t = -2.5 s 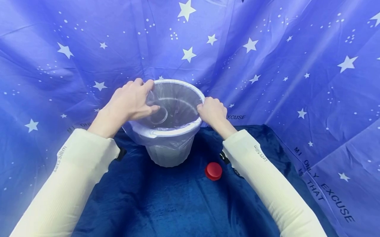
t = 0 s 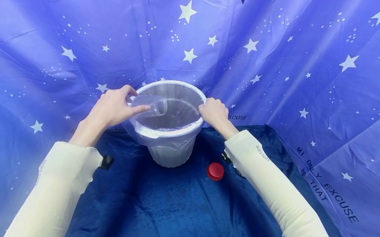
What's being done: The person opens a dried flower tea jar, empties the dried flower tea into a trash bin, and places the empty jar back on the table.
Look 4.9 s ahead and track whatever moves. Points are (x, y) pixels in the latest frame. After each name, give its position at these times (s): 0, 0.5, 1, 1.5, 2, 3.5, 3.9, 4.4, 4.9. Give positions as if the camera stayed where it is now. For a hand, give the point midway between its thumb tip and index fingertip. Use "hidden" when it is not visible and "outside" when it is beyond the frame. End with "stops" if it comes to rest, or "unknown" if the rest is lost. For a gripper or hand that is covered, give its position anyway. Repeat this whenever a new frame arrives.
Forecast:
small clear empty jar: (148, 105) (147, 96) (148, 90) (170, 108) (180, 121) (191, 174) (197, 181) (198, 184) (198, 185)
left hand: (147, 100) (142, 93) (144, 91) (165, 112) (178, 132) (197, 177) (205, 183) (205, 186) (205, 187)

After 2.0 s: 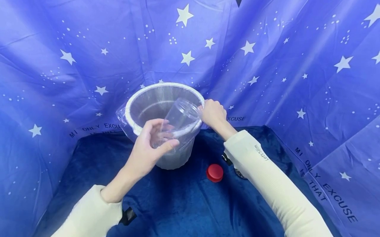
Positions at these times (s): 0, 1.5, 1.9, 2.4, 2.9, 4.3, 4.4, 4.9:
small clear empty jar: (178, 122) (189, 175) (196, 183) stops
left hand: (176, 133) (196, 178) (204, 184) (204, 187) (203, 188) (206, 173) (210, 173) (225, 171)
right hand: (207, 109) (207, 109) (207, 109) (207, 108) (207, 109) (229, 120) (234, 127) (247, 147)

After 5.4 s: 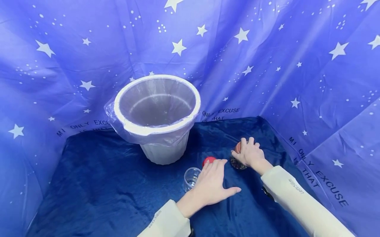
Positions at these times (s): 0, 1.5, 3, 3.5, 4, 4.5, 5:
wide clear jar of dried flower tea: (240, 159) (229, 175) (229, 179) stops
brownish-pink jar lid: (242, 149) (231, 162) (230, 168) (234, 169) (236, 171) stops
left hand: (238, 174) (233, 174) (232, 180) stops
right hand: (242, 148) (229, 161) (225, 167) (229, 168) (237, 168) (233, 167) (231, 167)

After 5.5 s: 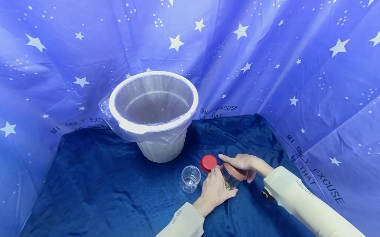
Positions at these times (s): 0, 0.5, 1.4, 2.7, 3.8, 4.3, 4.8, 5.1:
brownish-pink jar lid: (235, 170) (235, 171) (236, 171) (238, 169) (240, 161) (240, 162) stops
right hand: (233, 165) (229, 166) (233, 169) (232, 163) (241, 157) (240, 158) (241, 155) (241, 146)

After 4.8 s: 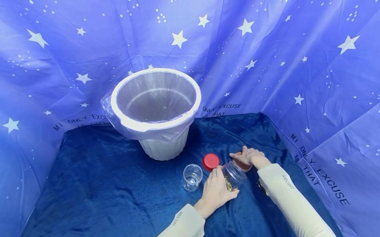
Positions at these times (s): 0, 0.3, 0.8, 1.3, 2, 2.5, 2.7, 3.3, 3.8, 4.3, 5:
wide clear jar of dried flower tea: (232, 178) (232, 178) (232, 178) (232, 178) (232, 178) (233, 180) (232, 181) (230, 182) (232, 187) (229, 185) (209, 166)
left hand: (236, 180) (236, 180) (236, 181) (236, 181) (236, 182) (236, 182) (236, 183) (235, 183) (238, 188) (234, 186) (215, 167)
right hand: (244, 154) (244, 145) (233, 119) (223, 104) (210, 91) (201, 96) stops

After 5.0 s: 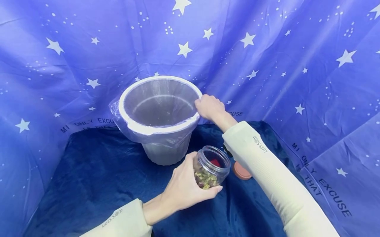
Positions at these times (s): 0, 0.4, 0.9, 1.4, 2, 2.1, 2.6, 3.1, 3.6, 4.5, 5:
wide clear jar of dried flower tea: (211, 169) (195, 161) (167, 138) (142, 110) (131, 91) (127, 90) (119, 91) (118, 95) (121, 99) (126, 100) (129, 101)
left hand: (216, 170) (200, 161) (172, 139) (148, 106) (133, 93) (130, 93) (119, 94) (117, 98) (120, 98) (124, 96) (125, 96)

